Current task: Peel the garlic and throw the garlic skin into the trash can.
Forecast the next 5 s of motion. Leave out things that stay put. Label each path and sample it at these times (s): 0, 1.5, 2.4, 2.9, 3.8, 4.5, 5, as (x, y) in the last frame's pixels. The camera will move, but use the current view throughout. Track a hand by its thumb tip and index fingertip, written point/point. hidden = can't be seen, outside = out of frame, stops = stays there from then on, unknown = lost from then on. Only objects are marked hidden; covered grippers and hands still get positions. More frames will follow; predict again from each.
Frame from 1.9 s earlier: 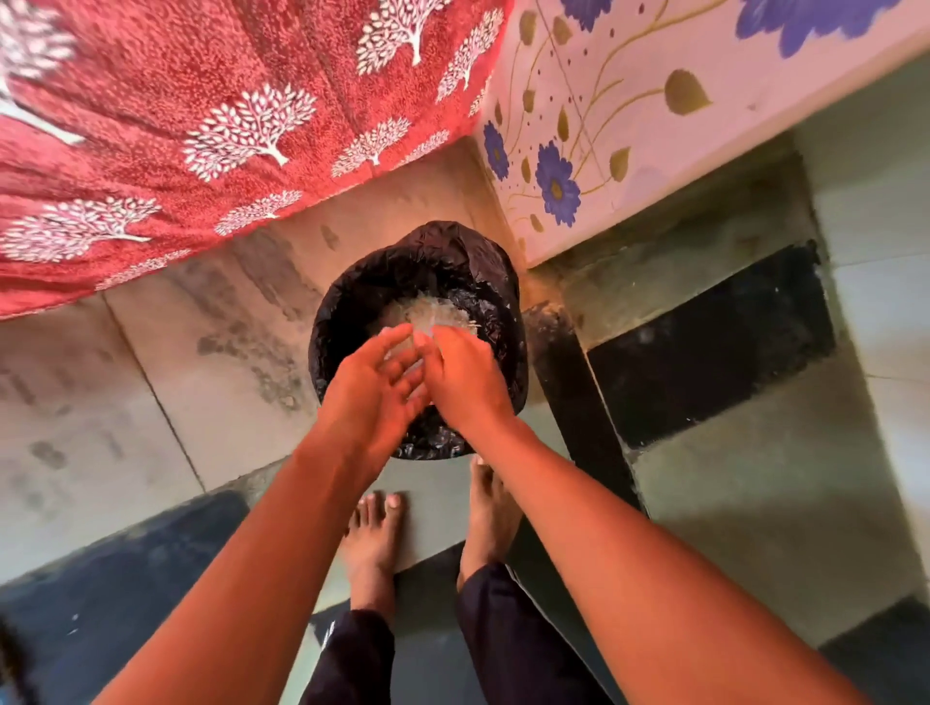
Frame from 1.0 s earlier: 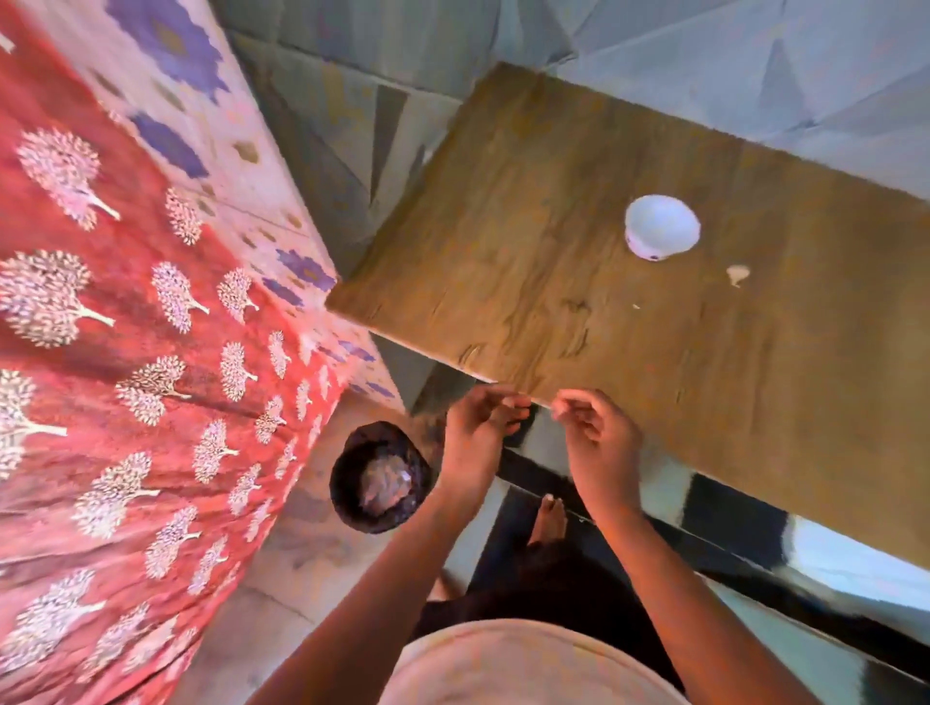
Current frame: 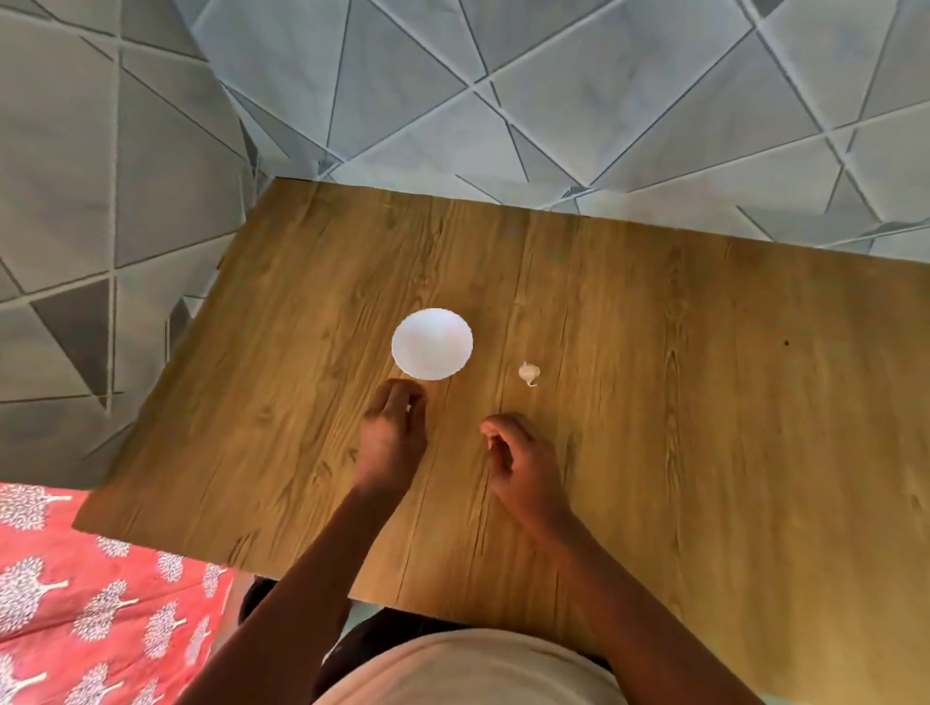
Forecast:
small white garlic bulb: (529, 374) (523, 395) stops
left hand: (418, 401)/(419, 396) (514, 401)/(521, 378) (510, 397)/(517, 375) (487, 452)/(492, 415) (471, 460)/(477, 437) (471, 465)/(480, 436) (493, 463)/(498, 445)
right hand: (489, 443)/(482, 423) (532, 391)/(532, 379) (533, 391)/(533, 380) (508, 459)/(502, 455) (499, 461)/(495, 465) (478, 451)/(487, 424) (500, 458)/(500, 459)

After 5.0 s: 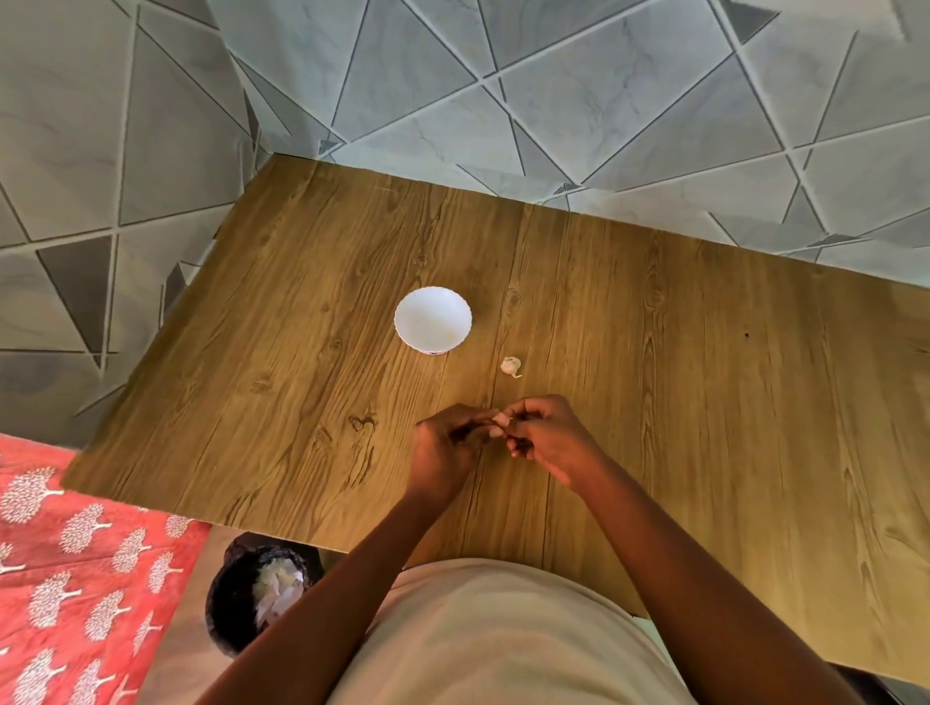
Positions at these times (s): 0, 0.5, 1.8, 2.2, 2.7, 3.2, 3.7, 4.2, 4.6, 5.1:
garlic clove: (496, 426) (495, 426) (505, 436) (491, 434) (502, 432) (512, 434) (508, 438) stops
left hand: (491, 429)/(497, 411) (481, 423)/(492, 415) (482, 436)/(506, 428) (484, 438)/(493, 435) (489, 429)/(502, 426) (504, 437)/(510, 428) (497, 437)/(505, 435) (504, 438)/(507, 427) stops
right hand: (497, 425)/(497, 426) (501, 427)/(504, 420) (524, 438)/(517, 444) (523, 446)/(523, 452) (515, 435)/(509, 418) (519, 437)/(514, 432) (512, 439)/(508, 433) stops

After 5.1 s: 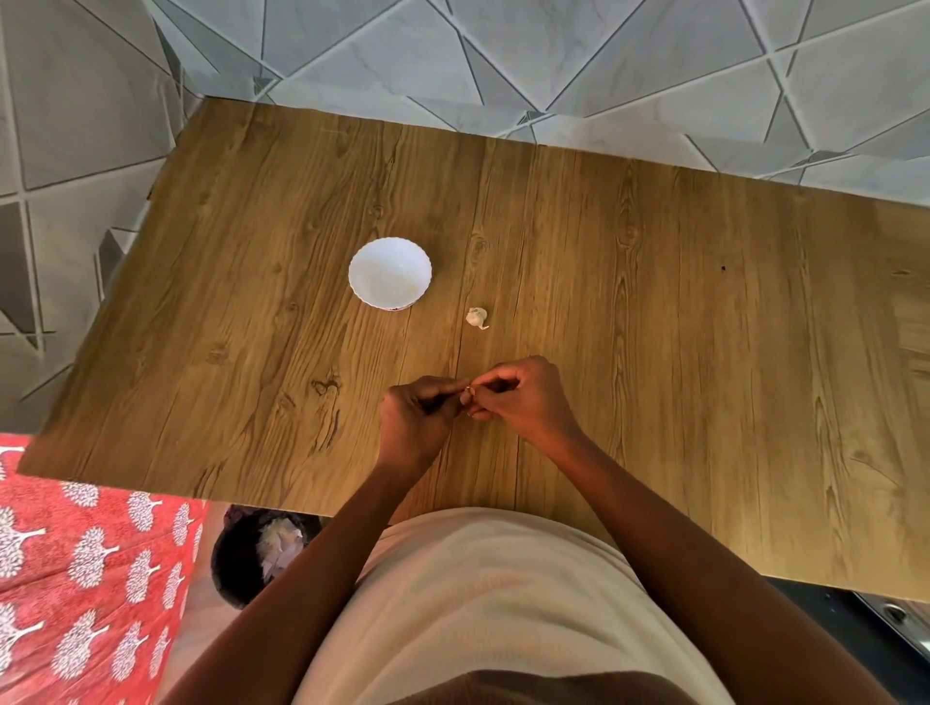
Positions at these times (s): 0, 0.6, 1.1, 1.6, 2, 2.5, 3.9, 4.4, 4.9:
garlic clove: (469, 390) (461, 382) (471, 380) (457, 375) (463, 377) (470, 377) (457, 377) stops
left hand: (465, 398)/(466, 381) (458, 392)/(461, 376) (470, 389)/(464, 370) (455, 382)/(454, 367) (456, 382)/(460, 367) (464, 381)/(459, 364) (440, 378)/(448, 369) (433, 388)/(443, 376) (424, 385)/(437, 373)
right hand: (474, 392)/(472, 384) (484, 379)/(475, 373) (477, 378)/(472, 364) (486, 394)/(485, 390) (476, 379)/(472, 367) (474, 379)/(473, 370) (463, 384)/(460, 369) stops

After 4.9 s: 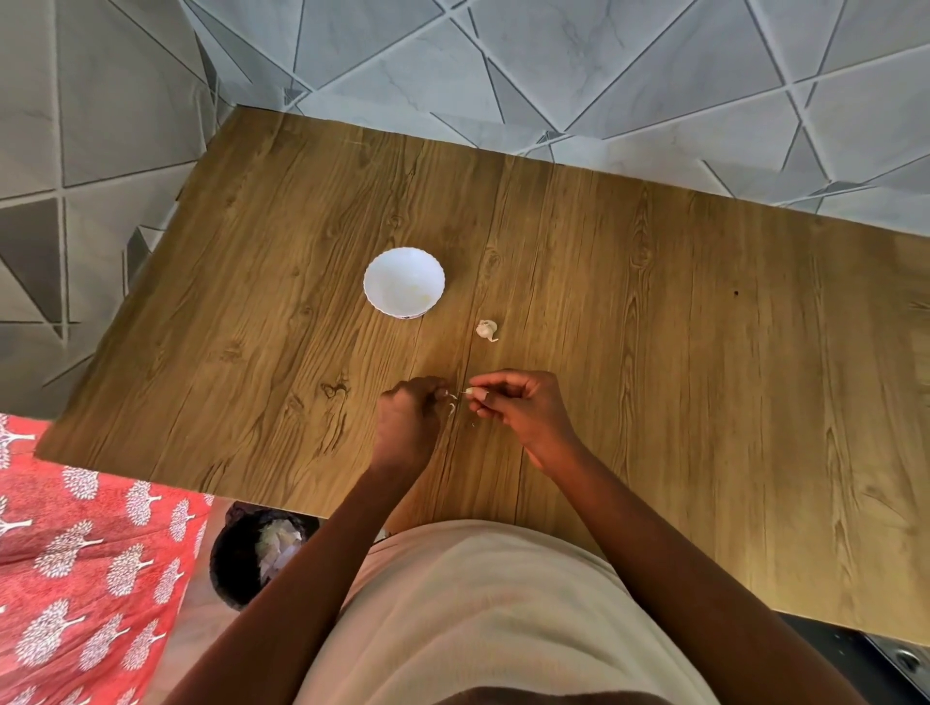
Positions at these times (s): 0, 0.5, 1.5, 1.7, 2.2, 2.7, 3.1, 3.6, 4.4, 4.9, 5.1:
left hand: (431, 394)/(445, 383) (444, 395)/(448, 385) (463, 395)/(466, 382) (466, 390)/(466, 377) (473, 392)/(466, 380) (468, 392)/(465, 378) (461, 391)/(462, 374) (462, 387)/(464, 373) (466, 389)/(460, 380) (455, 390)/(455, 378) (461, 395)/(465, 379)

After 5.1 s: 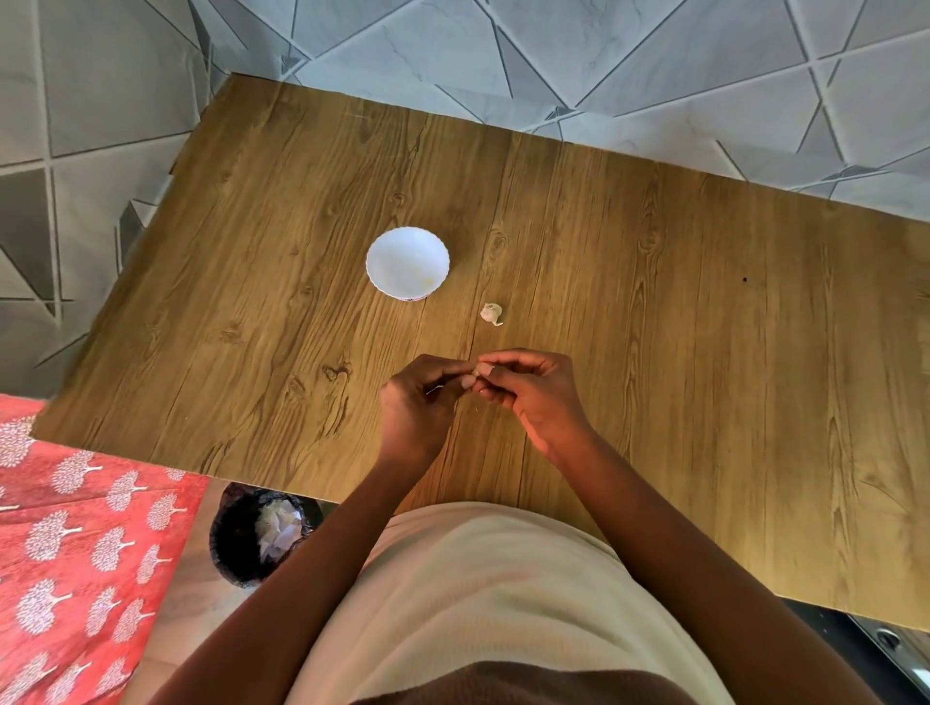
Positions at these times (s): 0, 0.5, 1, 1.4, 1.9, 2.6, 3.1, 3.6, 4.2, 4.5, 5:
garlic clove: (475, 372) (476, 374) (473, 374) (476, 372) (467, 368) (471, 368) (469, 366) (478, 376) (428, 373) (369, 372) (370, 373)
bits of garlic skin: hidden hidden hidden hidden hidden hidden hidden (457, 383) (422, 399) stops
left hand: (466, 380)/(470, 363) (474, 379)/(470, 370) (463, 379)/(470, 369) (471, 377)/(473, 371) (467, 373)/(468, 371) (468, 372)/(466, 365) (465, 373)/(465, 366) (444, 378)/(448, 365) (378, 406)/(386, 390) (358, 428)/(363, 403) (393, 429)/(389, 414)
right hand: (483, 371)/(481, 360) (483, 371)/(479, 362) (480, 369)/(478, 361) (482, 371)/(479, 362) (473, 371)/(468, 363) (479, 367)/(477, 354) (476, 366)/(476, 356) (477, 386)/(481, 359) (431, 388)/(426, 368) (375, 369)/(365, 359) (466, 385)/(463, 358)

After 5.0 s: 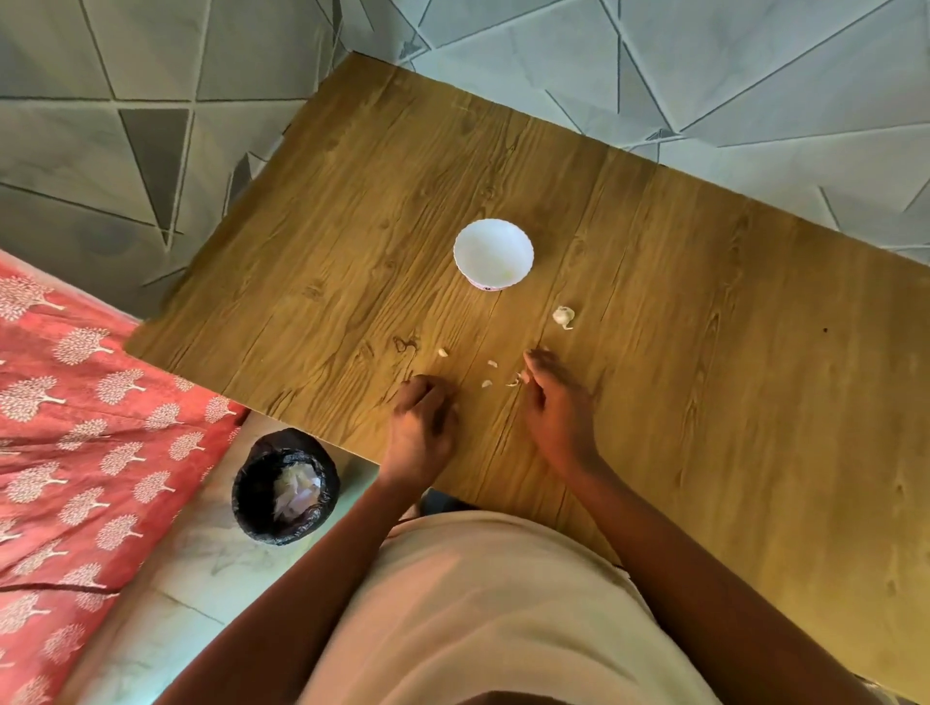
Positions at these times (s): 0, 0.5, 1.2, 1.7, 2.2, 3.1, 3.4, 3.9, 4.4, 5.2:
bits of garlic skin: (511, 382) (511, 382) (473, 390) (447, 395) (458, 398) (457, 401) (456, 405) (405, 412) (403, 420) (399, 420)
left hand: (452, 409)/(450, 394) (436, 410)/(443, 389) (423, 402)/(432, 384) (427, 361)/(458, 366) (454, 342)/(513, 350) (468, 341)/(508, 356) (455, 347)/(507, 360) (405, 358)/(460, 356) (397, 362)/(455, 362) (394, 362)/(457, 365)
right hand: (530, 381)/(530, 355) (544, 397)/(555, 373) (496, 437)/(494, 392) (474, 403)/(466, 392) (475, 385)/(465, 383) (482, 374)/(468, 366) (469, 391)/(479, 373) (525, 443)/(513, 415) (508, 429)/(510, 422) (496, 428)/(491, 424)

